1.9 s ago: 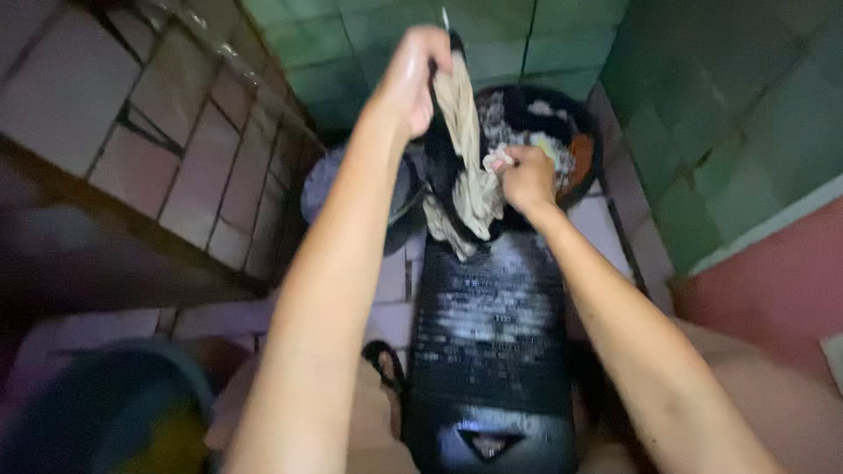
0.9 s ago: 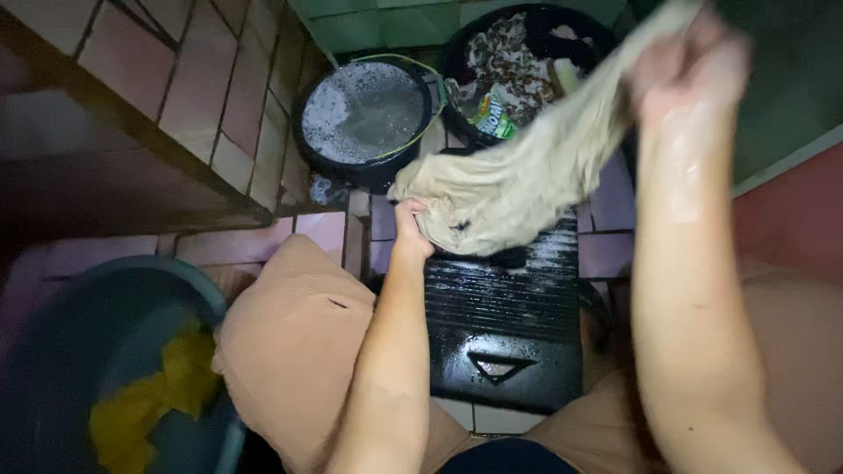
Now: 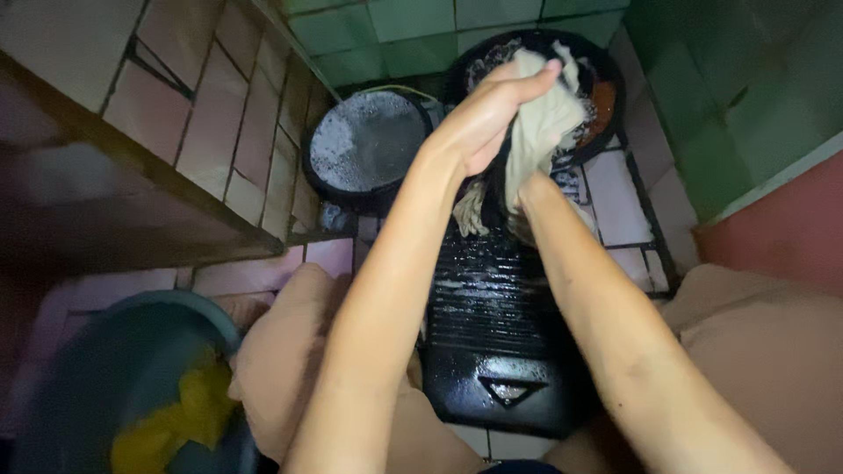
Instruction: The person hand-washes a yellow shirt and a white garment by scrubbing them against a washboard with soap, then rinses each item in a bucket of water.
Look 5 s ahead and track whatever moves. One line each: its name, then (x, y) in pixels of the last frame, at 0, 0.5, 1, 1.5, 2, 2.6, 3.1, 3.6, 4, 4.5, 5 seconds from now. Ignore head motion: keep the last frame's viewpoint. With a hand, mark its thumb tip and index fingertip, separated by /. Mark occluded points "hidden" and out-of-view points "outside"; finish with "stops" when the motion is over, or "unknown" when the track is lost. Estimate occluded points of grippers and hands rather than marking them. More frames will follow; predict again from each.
beige shorts with black waistband: (529, 142) (480, 174) (504, 208) (515, 190) (557, 164) (554, 190) (550, 175) (559, 132) (524, 225) (519, 262) (518, 270)
left hand: (552, 67)/(565, 80) (401, 118)/(408, 127) (453, 111)/(488, 149) (464, 204)/(469, 217) (466, 180)/(478, 184) (461, 191)/(468, 195) (453, 80)/(449, 66) outside (492, 218)/(488, 229) (480, 202)/(481, 195) (483, 173)/(480, 168)
right hand: (490, 142)/(473, 142) (546, 106)/(545, 101) (496, 141)/(510, 143) (515, 108)/(488, 88) (599, 41)/(585, 35) (636, 91)/(658, 60) (767, 98)/(702, 110) outside (582, 253)/(574, 250) (574, 156)/(581, 153) (557, 185)/(571, 183)

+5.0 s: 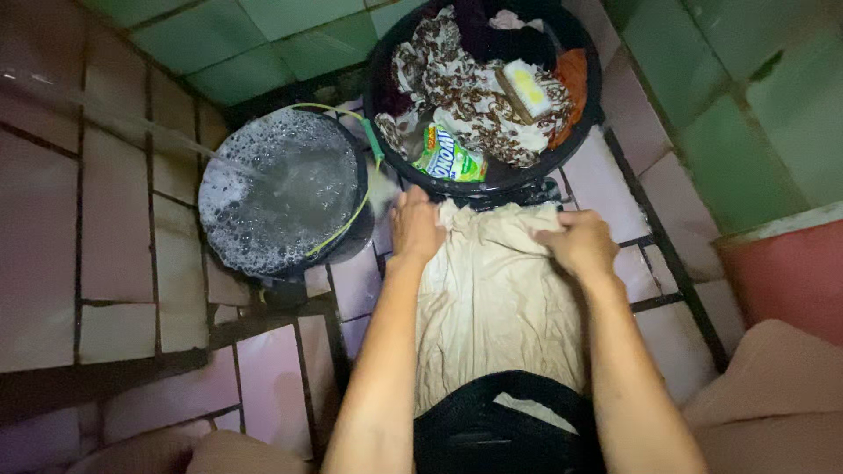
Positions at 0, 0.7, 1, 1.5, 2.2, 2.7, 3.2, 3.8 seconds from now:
green soap packet: (448, 154) (448, 154) (448, 154) (447, 159) (479, 234) (474, 260) (478, 266) (477, 274)
left hand: (438, 224)/(433, 218) (389, 192)/(401, 176) (408, 143)/(403, 134) (423, 161)/(426, 156) (460, 217)/(465, 210) (458, 229)/(466, 230) (465, 232)/(472, 239) (452, 236)/(464, 243)
right hand: (535, 237)/(553, 229) (645, 165)/(645, 154) (513, 173)/(526, 153) (495, 162)/(497, 152) (495, 237)/(491, 222) (466, 248)/(470, 227) (481, 239)/(484, 228) (509, 237)/(506, 227)

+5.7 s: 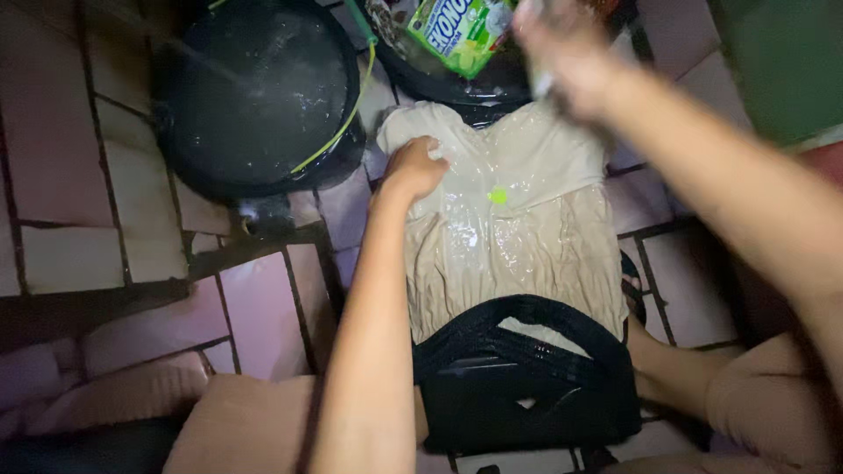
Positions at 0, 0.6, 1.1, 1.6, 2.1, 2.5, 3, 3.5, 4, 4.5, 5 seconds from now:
beige shorts with black waistband: (507, 230) (521, 246) (517, 227) (518, 246) (512, 271) (522, 261) (514, 261) (514, 254) (521, 245) (498, 242) (507, 205)
scrub brush with white and yellow bristles: hidden (478, 197) (483, 127) (440, 309) (502, 229) (528, 191) (517, 153) (528, 305) (553, 164) (578, 88) (556, 98)
left hand: (445, 157)/(434, 143) (412, 105)/(421, 128) (401, 103)/(422, 136) (409, 58)/(446, 99) (468, 232)/(454, 220) (433, 214)/(439, 190) (449, 241)/(448, 233) (466, 266)/(465, 258) (497, 347)/(525, 309) (426, 358)/(426, 339) (529, 255)/(493, 268)

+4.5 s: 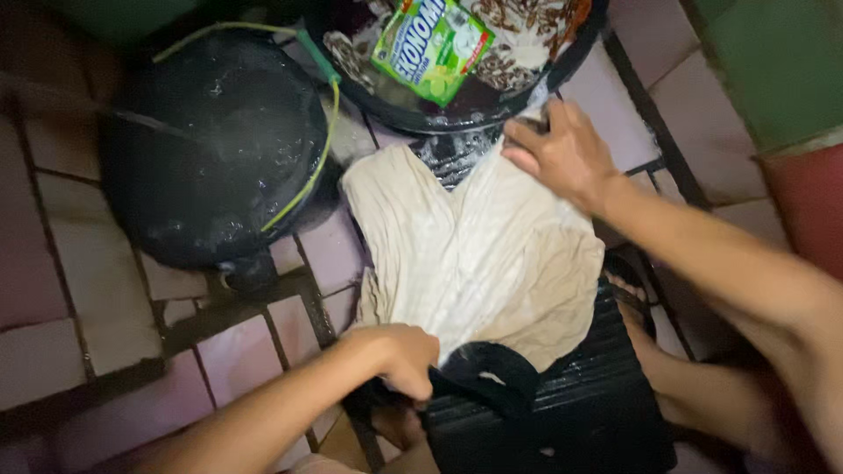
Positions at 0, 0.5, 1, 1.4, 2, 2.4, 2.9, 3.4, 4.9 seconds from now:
beige shorts with black waistband: (477, 270) (480, 239) outside (455, 263) (453, 267) (461, 254) (450, 250) (461, 252) (480, 193)
scrub brush with white and yellow bristles: (535, 121) (510, 133) outside (436, 273) (493, 191) (461, 240) (482, 166) (372, 302) (512, 44)
left hand: (415, 410)/(414, 386) (507, 301)/(471, 313) unknown
right hand: (501, 170)/(522, 163) (501, 106)/(500, 101) outside (441, 275)/(450, 264) (461, 264)/(456, 251) (432, 258)/(454, 249) (448, 207)/(450, 189) (371, 289)/(370, 270) (533, 209)/(460, 139)

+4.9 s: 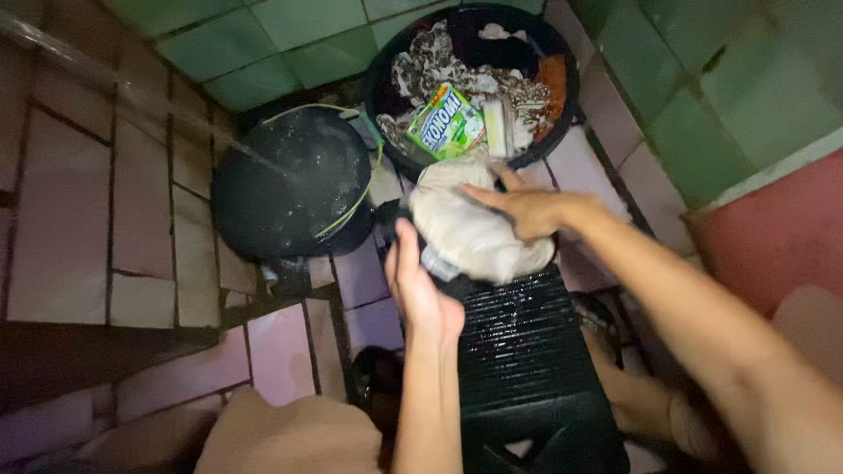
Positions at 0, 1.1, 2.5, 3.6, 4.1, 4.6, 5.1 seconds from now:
beige shorts with black waistband: (477, 226) (473, 245) (473, 246) (462, 274) (459, 266) (447, 271) (470, 257)
left hand: (401, 227)/(423, 212) (457, 201)/(440, 198) (462, 238)/(451, 238) (448, 253)/(443, 251) (439, 262)/(448, 266) (418, 241)/(429, 240) (433, 240)/(432, 228)
right hand: (515, 239)/(464, 188) (470, 190)/(494, 177) (469, 240)/(479, 236) (454, 249)/(462, 242) (444, 255)/(453, 251) (457, 234)/(458, 241) (509, 229)/(495, 228)

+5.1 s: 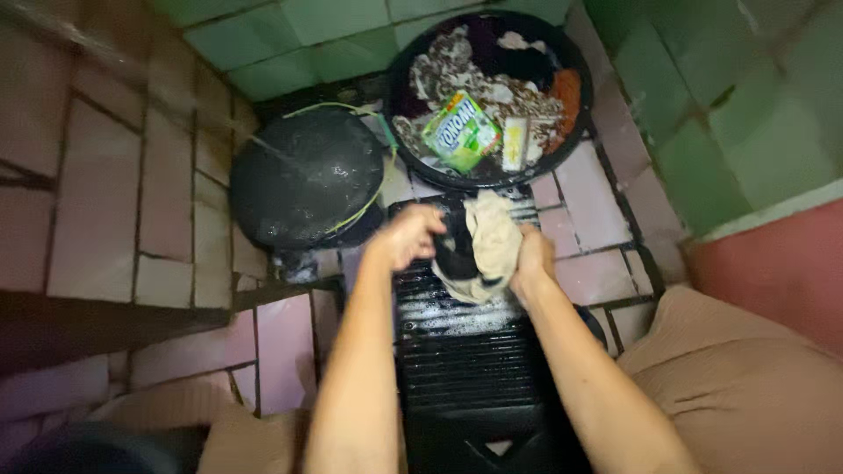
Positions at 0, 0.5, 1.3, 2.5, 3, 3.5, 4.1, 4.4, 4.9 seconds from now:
beige shorts with black waistband: (477, 246) (314, 115) (323, 181) (328, 186) (299, 130) (251, 120) (322, 179) (313, 177) (247, 108)
left hand: (442, 225)/(443, 214) (283, 122)/(283, 95) (321, 190)/(313, 182) (303, 203)/(296, 193) (260, 137)/(242, 122) (152, 80)/(114, 53) (312, 215)/(305, 208) (291, 188)/(283, 175) outside
right hand: (518, 223)/(504, 221) (325, 116)/(344, 88) (314, 200)/(320, 193) (354, 184)/(352, 174) (301, 63)/(267, 27) (250, 10)/outside (351, 183)/(347, 173) (351, 161)/(338, 146) (183, 31)/outside

